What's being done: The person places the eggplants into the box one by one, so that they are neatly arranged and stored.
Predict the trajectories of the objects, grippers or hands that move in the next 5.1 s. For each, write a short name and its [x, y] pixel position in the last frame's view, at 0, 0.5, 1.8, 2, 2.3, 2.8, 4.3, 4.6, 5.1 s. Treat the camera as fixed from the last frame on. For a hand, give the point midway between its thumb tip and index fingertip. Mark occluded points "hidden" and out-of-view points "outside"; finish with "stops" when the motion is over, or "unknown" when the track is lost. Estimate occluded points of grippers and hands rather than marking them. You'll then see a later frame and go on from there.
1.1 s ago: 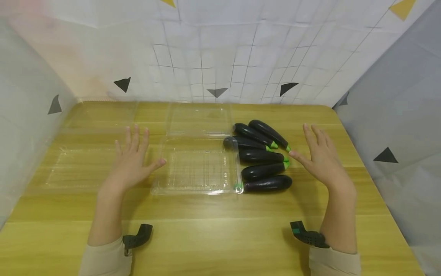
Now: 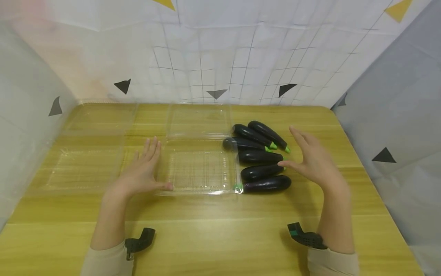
dark purple eggplant with green stem: [265, 185] [265, 185] [265, 185] [266, 186] [266, 189] [287, 185] [247, 162] [235, 163] [217, 169]
right hand: [288, 146] [276, 154] [278, 184] [277, 188] [278, 191] [301, 188] [259, 166] [248, 166] [230, 171]

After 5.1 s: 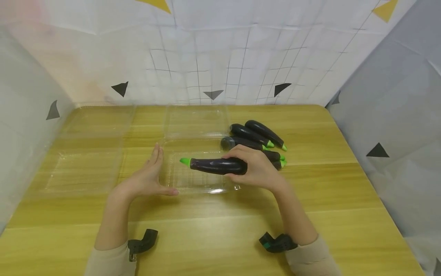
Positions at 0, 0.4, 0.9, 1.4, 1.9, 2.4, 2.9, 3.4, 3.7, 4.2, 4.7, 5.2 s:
dark purple eggplant with green stem: [216, 166] [203, 172] [201, 181] [202, 170] stops
dark purple eggplant with green stem: [274, 166] [274, 166] [274, 166] [274, 166] [274, 166] [274, 166] [274, 166] [262, 168] [263, 169] [264, 167] [268, 161] [256, 156]
right hand: [229, 169] [216, 175] [213, 177] [244, 167] [262, 164] [272, 163] [271, 165] [265, 170] [265, 172] [266, 171] [271, 164] [258, 159]

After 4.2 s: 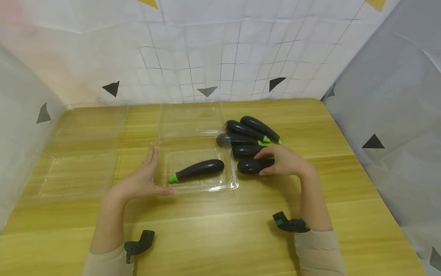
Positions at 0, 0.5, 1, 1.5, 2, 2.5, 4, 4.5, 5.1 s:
dark purple eggplant with green stem: [258, 165] [261, 158] [249, 155] [226, 156] [200, 157] [184, 156] stops
right hand: [263, 167] [266, 160] [254, 156] [235, 156] [212, 154] [195, 153] [214, 157] [230, 154] [248, 149]

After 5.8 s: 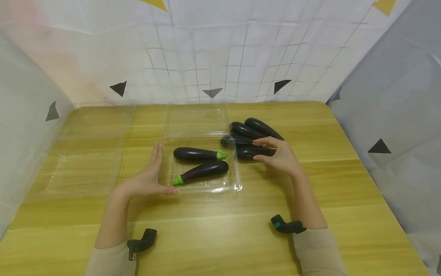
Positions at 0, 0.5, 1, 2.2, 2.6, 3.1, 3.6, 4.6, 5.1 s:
dark purple eggplant with green stem: [258, 153] [258, 155] [257, 152] [231, 150] [214, 155] [196, 166] [194, 176] [194, 179] [195, 182]
right hand: [258, 151] [260, 156] [262, 153] [237, 151] [219, 155] [203, 167] [201, 176] [206, 178] [199, 171]

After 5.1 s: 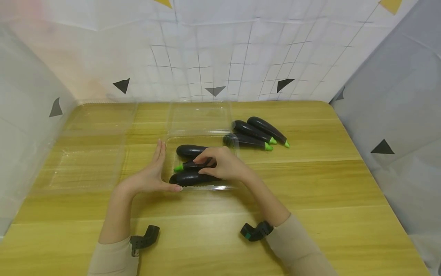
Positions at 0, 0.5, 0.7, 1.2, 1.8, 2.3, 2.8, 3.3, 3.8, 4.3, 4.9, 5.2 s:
dark purple eggplant with green stem: [198, 166] [198, 166] [196, 165] [192, 167] [198, 156] [197, 162] [201, 168] stops
right hand: [202, 168] [193, 165] [193, 164] [193, 168] [196, 145] [211, 156] [217, 158] [217, 150] [222, 140] [227, 133] [234, 124] [236, 124]

